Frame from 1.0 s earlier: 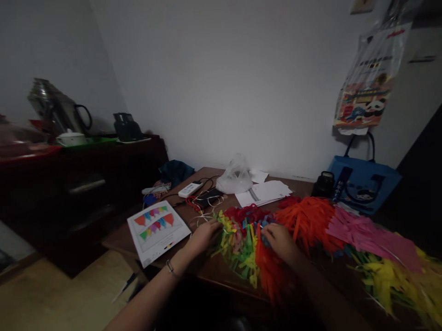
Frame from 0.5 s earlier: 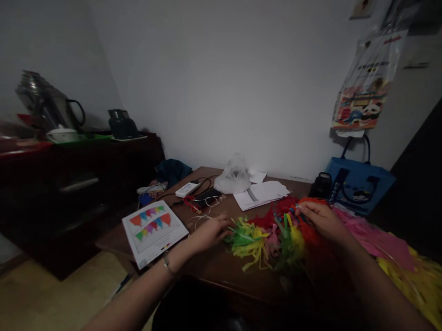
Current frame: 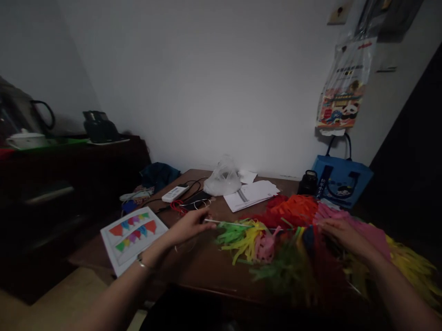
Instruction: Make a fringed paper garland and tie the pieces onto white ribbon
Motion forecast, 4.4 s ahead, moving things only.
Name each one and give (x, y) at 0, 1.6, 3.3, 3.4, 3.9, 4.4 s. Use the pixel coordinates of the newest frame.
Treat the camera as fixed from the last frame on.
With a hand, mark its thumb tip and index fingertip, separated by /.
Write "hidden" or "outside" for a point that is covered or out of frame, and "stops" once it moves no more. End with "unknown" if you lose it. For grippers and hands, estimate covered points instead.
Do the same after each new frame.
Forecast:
multicolored paper tassel garland on white ribbon: (282, 250) (266, 243) (187, 226) (214, 238) (252, 281) (257, 296)
left hand: (217, 223)/(214, 223) (257, 317)/(268, 314) (203, 215)/(204, 220) (231, 225)/(231, 231) (259, 248)/(260, 255) (270, 270)/(267, 232)
right hand: (321, 218)/(325, 230) (277, 304)/(275, 318) (337, 217)/(335, 216) (293, 228)/(290, 218) (272, 246)/(269, 258) (253, 284)/(248, 271)

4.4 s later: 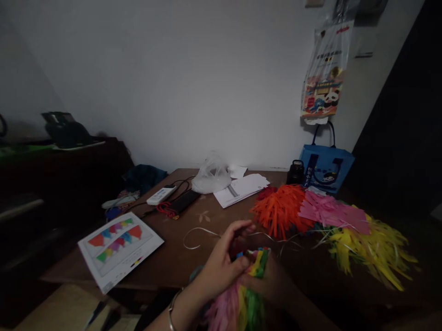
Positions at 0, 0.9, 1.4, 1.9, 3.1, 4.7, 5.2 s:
multicolored paper tassel garland on white ribbon: (242, 290) (260, 280) (247, 279) (250, 282) (231, 283) (255, 323) (245, 310)
left hand: (252, 264)/(251, 226) (275, 318)/(256, 239) (258, 290)/(260, 262) (263, 293)/(259, 264) (236, 278)/(240, 273) unknown

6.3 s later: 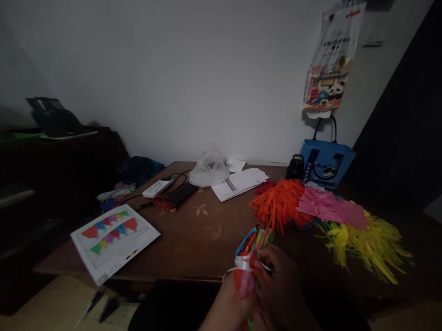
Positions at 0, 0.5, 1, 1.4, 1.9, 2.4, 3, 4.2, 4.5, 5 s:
multicolored paper tassel garland on white ribbon: (250, 265) (245, 268) (246, 276) (240, 275) (247, 278) (228, 252) (211, 227) (206, 240) stops
flat white tassel bunting box: (238, 184) (238, 184) (238, 184) (238, 184) (238, 184) (238, 184) (237, 186) (191, 291) outside outside
left hand: (253, 299)/(259, 284) (248, 291)/(256, 281) (250, 295)/(252, 266) (246, 272)/(248, 268) (241, 305)/(250, 279) (224, 249)/(228, 238) (215, 246)/(219, 238) (152, 281)/(170, 247) (164, 325)/(174, 322) outside
right hand: (260, 262)/(255, 268) (250, 285)/(244, 285) (256, 284)/(252, 295) (257, 276)/(249, 264) unknown

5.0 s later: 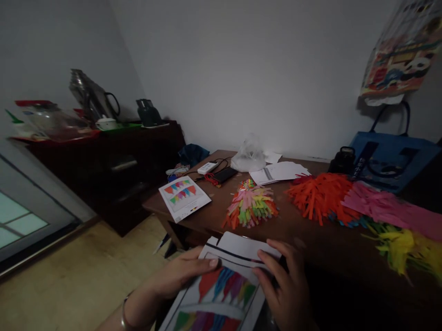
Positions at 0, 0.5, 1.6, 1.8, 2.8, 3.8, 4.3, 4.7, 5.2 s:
flat white tassel bunting box: (221, 292) (219, 307) (197, 261) (205, 284) (214, 315) (211, 320) (197, 312) (188, 304) (231, 306)
left hand: (217, 266)/(227, 260) (218, 273)/(226, 273) (149, 243)/(162, 236) (107, 282)/(100, 259) (234, 277)/(237, 276) (234, 279)/(236, 279) (210, 262)/(215, 264) (198, 272)/(204, 265) (237, 288)/(236, 246)
right hand: (262, 266)/(258, 255) (263, 278)/(262, 267) (262, 308)/(249, 285) (261, 296)/(253, 292) (253, 297)/(249, 292) (252, 297)/(246, 301) (271, 294)/(269, 305) (264, 301)/(259, 304) (254, 309)/(253, 280)

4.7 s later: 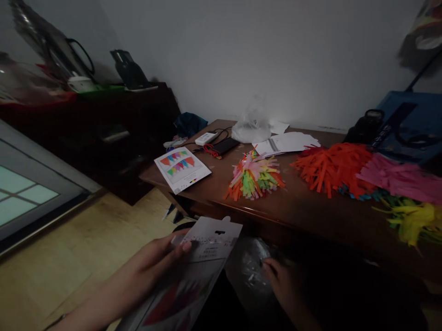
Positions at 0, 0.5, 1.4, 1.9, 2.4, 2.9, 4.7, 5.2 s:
flat white tassel bunting box: (183, 280) (233, 275) (201, 290) (195, 296) (193, 292) (187, 289) (175, 281) (178, 273)
left hand: (195, 245)/(202, 237) (240, 262)/(238, 218) (215, 265)/(228, 246) (216, 264)/(226, 248) (207, 257)/(216, 243) (201, 257)/(211, 245) (180, 250)/(187, 241) (180, 248)/(187, 240)
right hand: (265, 264)/(260, 266) (257, 275)/(256, 248) (245, 251)/(235, 252) (237, 248)/(233, 256) (228, 248)/(226, 257) (221, 249)/(216, 250) unknown

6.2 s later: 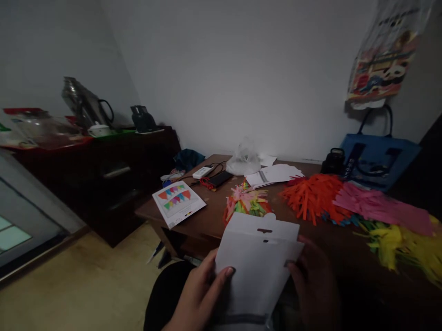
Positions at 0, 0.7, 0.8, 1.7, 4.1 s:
flat white tassel bunting box: (256, 273) (272, 303) (267, 299) (272, 296) (276, 296)
left hand: (229, 266)/(232, 251) (257, 297)/(261, 267) (267, 302)/(260, 261) (244, 284)/(240, 264) (245, 276)/(238, 275)
right hand: (295, 262)/(298, 246) (277, 290)/(282, 298) (275, 290)/(290, 306) (294, 320)/(280, 277) (312, 292)/(313, 302)

